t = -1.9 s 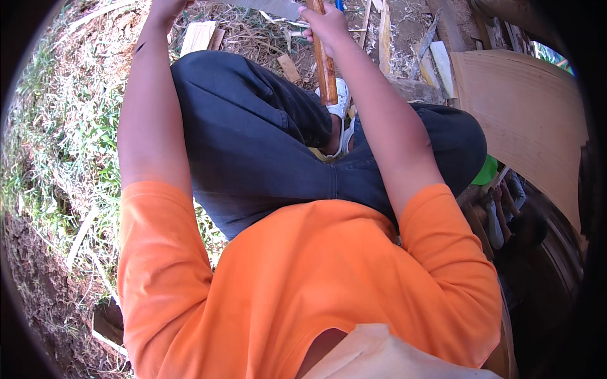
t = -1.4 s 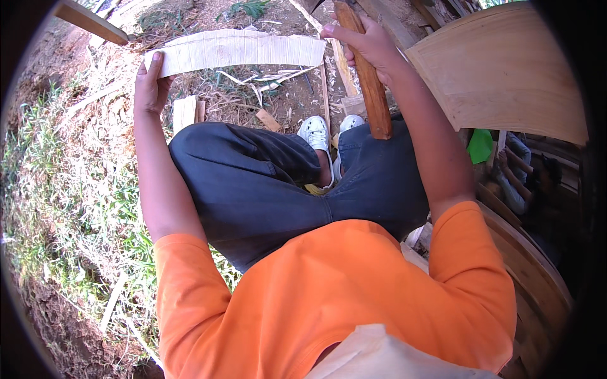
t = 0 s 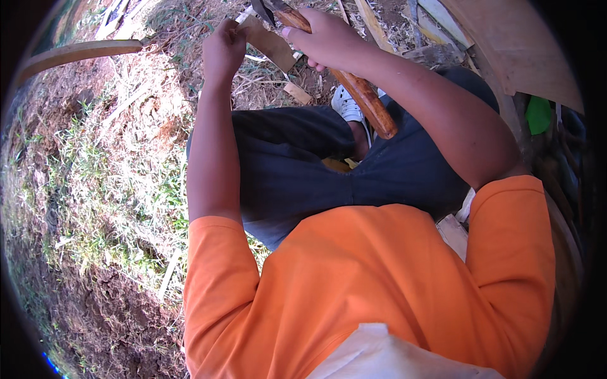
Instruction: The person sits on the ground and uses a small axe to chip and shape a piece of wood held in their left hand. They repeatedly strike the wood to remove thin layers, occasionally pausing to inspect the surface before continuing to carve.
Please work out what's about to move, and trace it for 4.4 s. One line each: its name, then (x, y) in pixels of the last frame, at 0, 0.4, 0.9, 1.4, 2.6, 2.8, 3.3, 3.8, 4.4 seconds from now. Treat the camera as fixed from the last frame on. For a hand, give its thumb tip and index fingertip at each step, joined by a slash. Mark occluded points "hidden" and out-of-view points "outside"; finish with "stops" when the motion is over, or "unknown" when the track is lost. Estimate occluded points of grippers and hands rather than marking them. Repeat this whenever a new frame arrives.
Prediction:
small axe with wooden handle: (322, 47) (319, 46) (314, 41) (309, 43) (310, 42) (309, 41) (305, 45) (313, 47) (322, 42)
right hand: (284, 28)/(293, 26) (280, 23)/(284, 20) (274, 10)/(278, 9) (268, 2)/outside (260, 15)/(268, 9) (256, 10)/(265, 5) (260, 26)/(266, 21) (273, 16)/(279, 9) (261, 9)/outside

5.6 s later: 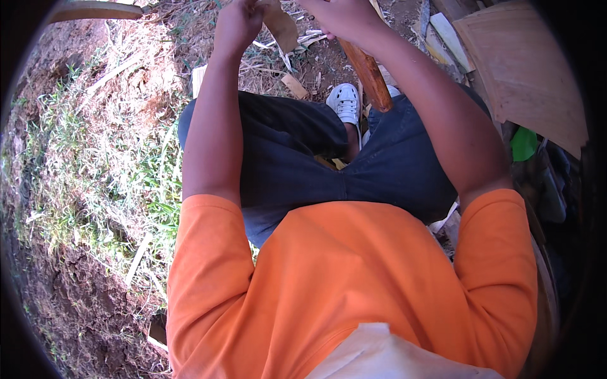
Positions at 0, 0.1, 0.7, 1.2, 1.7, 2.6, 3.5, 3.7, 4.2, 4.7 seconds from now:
small axe with wooden handle: (346, 36) (347, 36) (337, 42) (335, 38) (329, 36) (327, 38) (343, 33) (350, 23) (361, 5) (360, 3)
curved flat piece of pale wood: (278, 23) (279, 23) (276, 22) (274, 22) (272, 22) (272, 22) (260, 9) outside outside outside
left hand: (259, 6)/(255, 4) (258, 6)/(254, 4) (256, 7)/(250, 7) (257, 9)/(249, 8) (255, 9)/(245, 6) (251, 12)/(241, 10) outside outside (312, 14)/outside outside
right hand: outside outside outside (294, 1)/outside outside outside outside outside outside outside

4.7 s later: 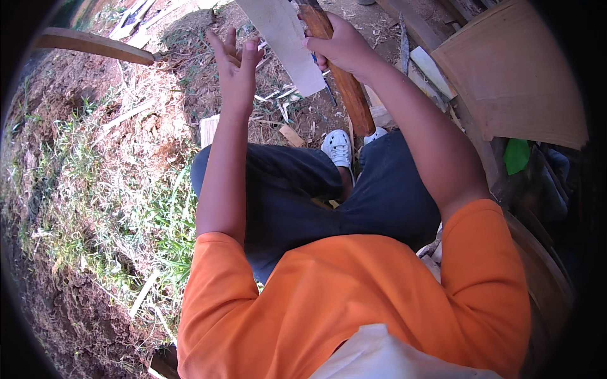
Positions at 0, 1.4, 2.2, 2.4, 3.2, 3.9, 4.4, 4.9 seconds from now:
small axe with wooden handle: (335, 57) (396, 119) (399, 144) (386, 145) (371, 130) (375, 132) stops
curved flat piece of pale wood: (282, 36) hidden (221, 190) (220, 188) (210, 194) (210, 201) (209, 201) (205, 200)
right hand: (301, 41)/(304, 29) (381, 79)/(358, 62) (378, 114)/(372, 100) (362, 121)/(355, 103) (341, 98)/(335, 82) (351, 104)/(342, 90) stops

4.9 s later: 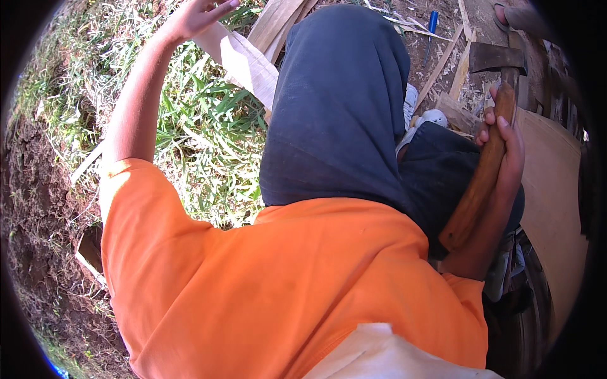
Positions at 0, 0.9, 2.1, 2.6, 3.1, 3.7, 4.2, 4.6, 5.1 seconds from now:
small axe with wooden handle: (493, 152) (462, 136) (457, 94) (442, 84) (451, 83) (437, 76) (443, 77) (434, 78) (436, 76)
curved flat piece of pale wood: (239, 59) (433, 22) (442, 17) (432, 19) (428, 17) (426, 17) (425, 18) (420, 22) (415, 16)
left hand: (238, 9)/(229, 10) (443, 11)/(441, 2) outside (440, 8)/outside (433, 1)/outside outside outside outside outside
right hand: (502, 119)/(491, 92) (472, 102)/(468, 96) (464, 56)/(470, 50) (445, 51)/(446, 51) (459, 47)/(462, 42) (441, 44)/(445, 42) (455, 41)/(463, 38) (440, 42)/(446, 41) (441, 40)/(440, 35)

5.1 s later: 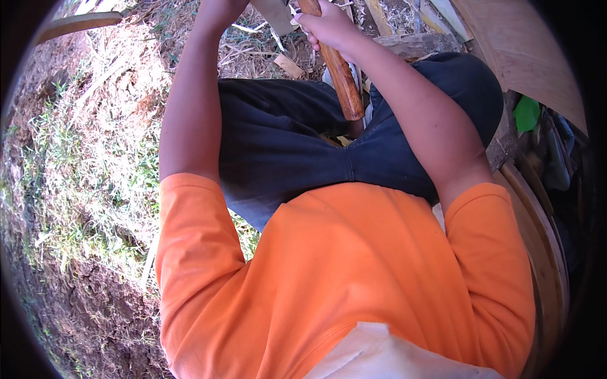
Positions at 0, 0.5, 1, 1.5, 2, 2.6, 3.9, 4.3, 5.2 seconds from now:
small axe with wooden handle: (326, 43) (324, 43) (314, 40) (312, 39) (320, 46) (321, 46) (320, 43) (322, 43) (325, 46)
left hand: outside outside (237, 1)/outside (235, 3)/outside (239, 2)/outside (234, 2)/outside (231, 1)/outside outside outside
right hand: (296, 14)/(297, 8) (291, 11)/(296, 3) (281, 10)/(287, 4) (281, 12)/(289, 5) (290, 17)/(296, 5) (290, 17)/(291, 10) (288, 17)/(290, 12) (293, 19)/(299, 7) (297, 29)/(307, 20)

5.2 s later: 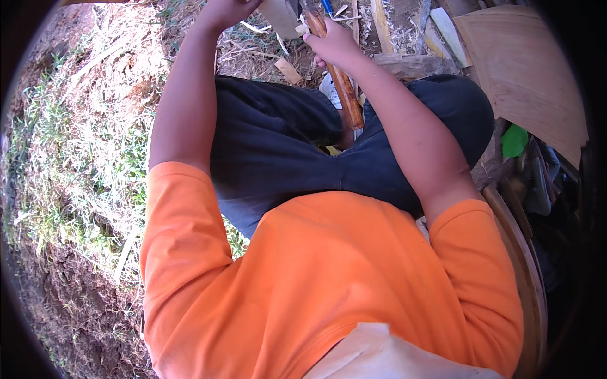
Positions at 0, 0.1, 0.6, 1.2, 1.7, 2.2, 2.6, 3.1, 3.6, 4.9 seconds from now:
small axe with wooden handle: (329, 57) (329, 55) (336, 44) (337, 32) (333, 35) (326, 43) (330, 37) (335, 38) (327, 40) (319, 33)
curved flat piece of pale wood: (278, 15) (281, 15) (273, 9) (274, 11) (273, 12) (271, 14) (271, 14) (271, 14) (269, 13) (263, 12)
left hand: outside outside outside outside outside (249, 0)/outside outside outside outside (238, 4)/outside
right hand: (305, 36)/(315, 28) (307, 39)/(317, 31) (316, 35)/(324, 23) (313, 20)/(325, 6) (311, 26)/(322, 16) (308, 32)/(319, 19) (309, 31)/(318, 13) (316, 34)/(325, 16) (306, 27)/(313, 18) (295, 13)/outside

